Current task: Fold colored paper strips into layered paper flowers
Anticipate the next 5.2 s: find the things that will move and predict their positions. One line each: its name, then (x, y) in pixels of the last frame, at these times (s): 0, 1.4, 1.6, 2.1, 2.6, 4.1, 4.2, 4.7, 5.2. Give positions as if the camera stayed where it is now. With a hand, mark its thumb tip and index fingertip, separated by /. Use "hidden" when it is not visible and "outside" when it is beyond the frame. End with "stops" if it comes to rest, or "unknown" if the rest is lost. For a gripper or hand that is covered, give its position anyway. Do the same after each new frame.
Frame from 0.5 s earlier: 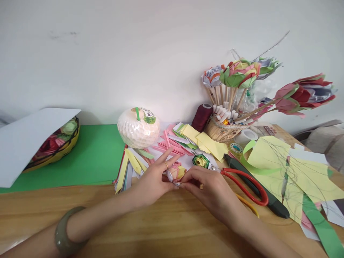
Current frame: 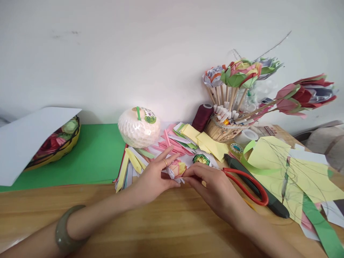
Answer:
pink, yellow and white paper flower: (177, 171) (177, 171) (177, 172) (175, 165) (175, 165) (175, 165) (175, 166) (179, 164) (176, 162)
left hand: (182, 183)/(181, 152) (180, 183)/(182, 152) (180, 182)/(183, 153) (181, 178)/(181, 150) (182, 179)/(181, 152) (183, 178)/(180, 152) (181, 179)/(180, 151) (182, 176)/(177, 147) (182, 173)/(177, 149)
right hand: (187, 176)/(184, 182) (188, 176)/(183, 182) (187, 179)/(185, 185) (196, 169)/(192, 172) (196, 180)/(184, 177) (190, 179)/(186, 176) (189, 179)/(185, 174) (192, 173)/(185, 167) (192, 173)/(184, 167)

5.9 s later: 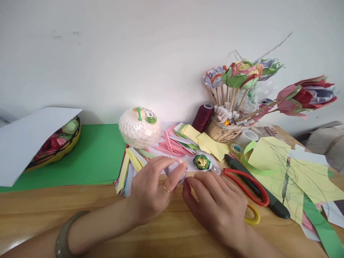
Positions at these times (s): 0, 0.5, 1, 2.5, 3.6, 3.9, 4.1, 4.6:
left hand: (169, 174)/(189, 163) (181, 177)/(178, 150) (185, 182)/(180, 151) (184, 178)/(179, 151) (185, 182)/(182, 155) (187, 184)/(183, 155) (186, 183)/(183, 157) (186, 180)/(183, 158)
right hand: (188, 179)/(187, 184) (193, 172)/(187, 169) (188, 174)/(189, 179) (187, 173)/(189, 180) (187, 179)/(186, 186) (184, 183)/(188, 188) (188, 176)/(187, 186) (186, 176)/(184, 184)

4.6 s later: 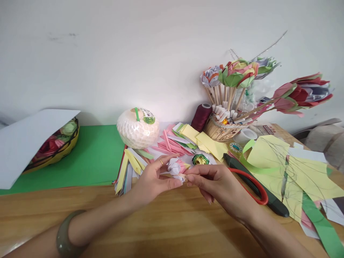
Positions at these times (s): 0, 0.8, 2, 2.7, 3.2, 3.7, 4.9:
right hand: (184, 176)/(182, 183) (183, 177)/(183, 184) (183, 176)/(185, 178) (185, 180)/(182, 191) (180, 189)/(183, 192) (183, 179)/(183, 190) (186, 178)/(182, 186)

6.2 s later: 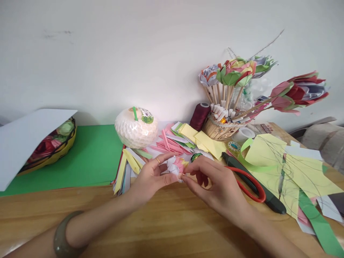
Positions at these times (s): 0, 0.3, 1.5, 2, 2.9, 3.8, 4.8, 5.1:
left hand: (179, 176)/(177, 154) (184, 182)/(179, 155) (179, 180)/(175, 145) (177, 176)/(172, 144) (181, 181)/(173, 144) (182, 181)/(175, 148) stops
right hand: (187, 175)/(187, 177) (187, 175)/(185, 179) (193, 178)/(184, 175) (190, 172)/(186, 170) (187, 175)/(187, 180) (190, 175)/(186, 179) (187, 171)/(181, 175) (184, 174)/(185, 178)

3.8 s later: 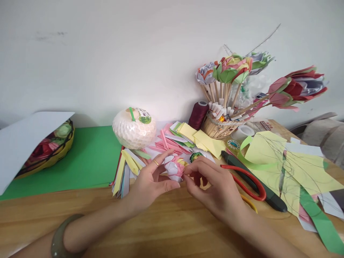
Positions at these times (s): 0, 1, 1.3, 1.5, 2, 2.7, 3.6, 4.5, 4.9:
right hand: (189, 175)/(184, 179) (185, 171)/(179, 175) (183, 174)/(183, 178) (184, 171)/(184, 180) (183, 174)/(183, 180) (184, 173)/(180, 181) (182, 173)/(179, 180) (180, 177)/(183, 182) (182, 173)/(180, 179)

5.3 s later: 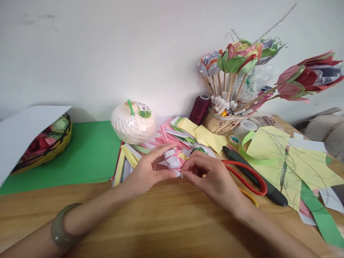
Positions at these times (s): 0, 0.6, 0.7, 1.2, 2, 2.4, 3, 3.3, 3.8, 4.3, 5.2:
left hand: (178, 174)/(177, 146) (178, 174)/(175, 145) (178, 174)/(174, 145) (178, 172)/(169, 145) (179, 177)/(171, 146) (180, 177)/(174, 149) (181, 182)/(176, 148) (179, 182)/(178, 147) (172, 166)/(177, 148) (175, 163)/(177, 149) (175, 164)/(176, 150)
right hand: (183, 170)/(182, 176) (187, 167)/(183, 170) (189, 168)/(184, 170) (188, 175)/(181, 168) (187, 179)/(177, 165) (185, 182)/(173, 169) (191, 171)/(181, 165) (194, 165)/(186, 164) (189, 166)/(184, 169) (186, 170)/(183, 176) (188, 173)/(182, 173)

